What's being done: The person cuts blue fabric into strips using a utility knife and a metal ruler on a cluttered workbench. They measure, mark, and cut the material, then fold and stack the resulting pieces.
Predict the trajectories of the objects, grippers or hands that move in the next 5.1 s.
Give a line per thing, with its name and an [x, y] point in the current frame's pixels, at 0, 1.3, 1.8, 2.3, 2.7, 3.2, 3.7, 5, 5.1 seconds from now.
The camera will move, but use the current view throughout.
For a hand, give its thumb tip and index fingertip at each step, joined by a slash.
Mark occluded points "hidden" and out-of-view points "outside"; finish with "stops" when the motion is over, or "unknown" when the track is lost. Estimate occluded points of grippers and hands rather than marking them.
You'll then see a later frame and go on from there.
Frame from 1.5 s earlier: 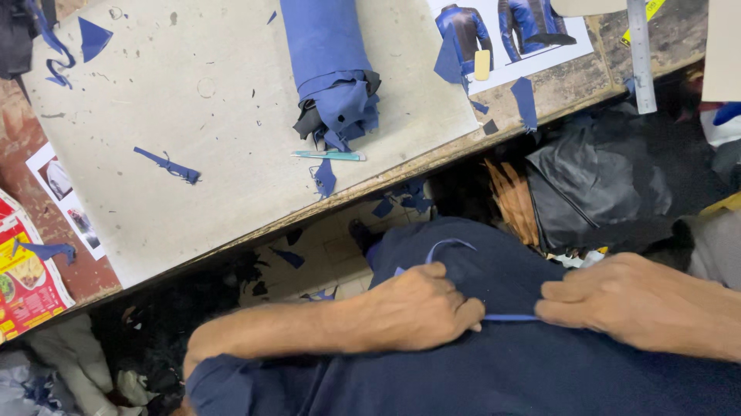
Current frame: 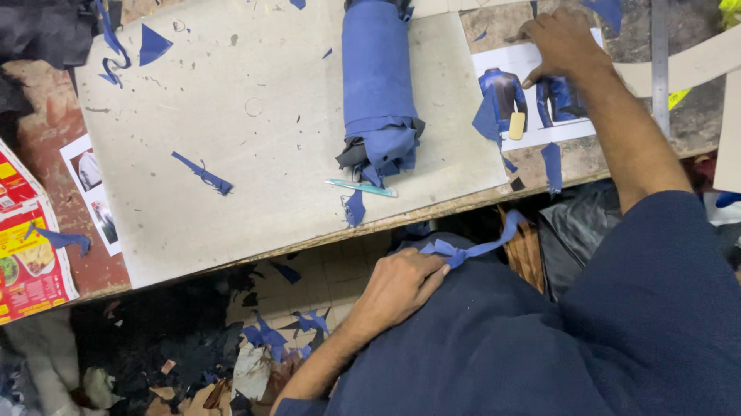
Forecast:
rolled bundle of blue and black fabric: [377, 79] [377, 79] [377, 79] [377, 79] [377, 79] [377, 79] [377, 79] [433, 156] [425, 158]
printed sheet of blue jacket photos: [538, 95] [587, 47] outside [473, 36] [379, 72] [369, 73] [365, 75] [423, 106] [424, 124]
long blue fabric tie strip: [461, 251] [414, 218] [420, 214] [451, 208] [433, 119] [387, 75] [385, 86] hidden hidden
left hand: [445, 270]/[439, 269] [402, 238]/[407, 238] [414, 233]/[419, 235] [456, 245]/[467, 241] [391, 58]/[393, 56] [358, 77]/[350, 64] [313, 79]/[306, 91] [400, 116]/[411, 109] [406, 132]/[419, 122]
right hand: [524, 87]/[521, 31] [595, 12]/[588, 0] outside unknown

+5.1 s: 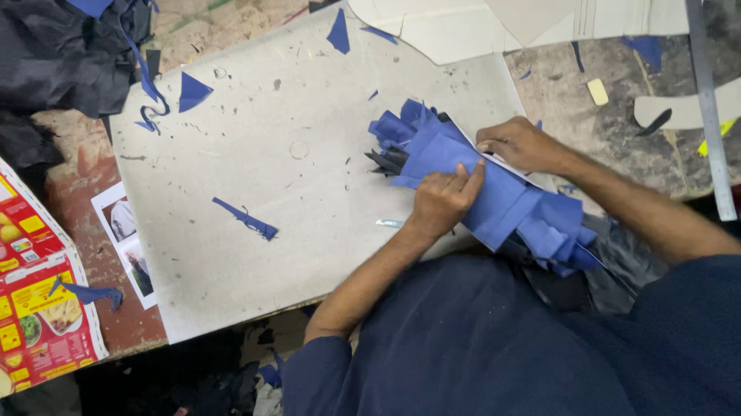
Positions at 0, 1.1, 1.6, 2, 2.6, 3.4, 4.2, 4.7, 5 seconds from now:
rolled bundle of blue and black fabric: [492, 196] [487, 207] [482, 208] [501, 195] [496, 184] [495, 176] [459, 212] [475, 216] [475, 215]
printed sheet of blue jacket photos: [506, 166] [472, 172] [476, 173] [452, 209] [447, 215] [464, 206] [423, 196] [454, 166] [453, 169]
long blue fabric tie strip: hidden [471, 175] [477, 181] [488, 187] [482, 184] [485, 178] [449, 189] [469, 202] [472, 207]
left hand: [466, 170]/[480, 160] [461, 210]/[454, 193] [493, 210]/[471, 226] [515, 163]/[507, 156] [473, 188]/[501, 135] [477, 105]/[494, 91] [459, 151]/[453, 117] [460, 207]/[460, 200] [463, 209]/[468, 200]
right hand: [486, 149]/[479, 146] [451, 232]/[454, 220] [467, 226]/[462, 232] [496, 182]/[480, 201] [490, 179]/[487, 201] [511, 194]/[501, 191] [459, 173]/[455, 183] [477, 201]/[480, 190] [483, 210]/[477, 204]

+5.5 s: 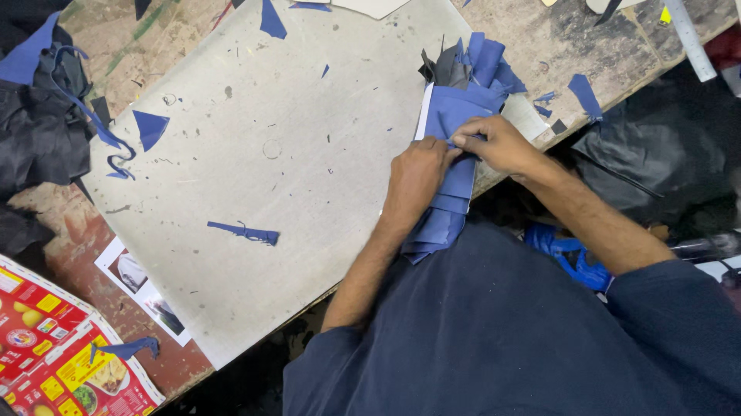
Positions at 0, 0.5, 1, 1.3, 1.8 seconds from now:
rolled bundle of blue and black fabric: [452, 148] [451, 160] [547, 246] [641, 325] outside
printed sheet of blue jacket photos: [424, 116] [420, 147] [552, 243] [656, 318] outside
long blue fabric tie strip: [452, 142] [455, 160] [562, 260] [661, 327] hidden
left hand: [460, 156]/[443, 160] [416, 140]/[409, 126] [542, 298]/[576, 244] [579, 337]/[600, 303] [639, 365]/[651, 345]
right hand: [455, 142]/[455, 146] [477, 168]/[510, 142] [547, 262]/[527, 242] [667, 342]/[644, 315] outside

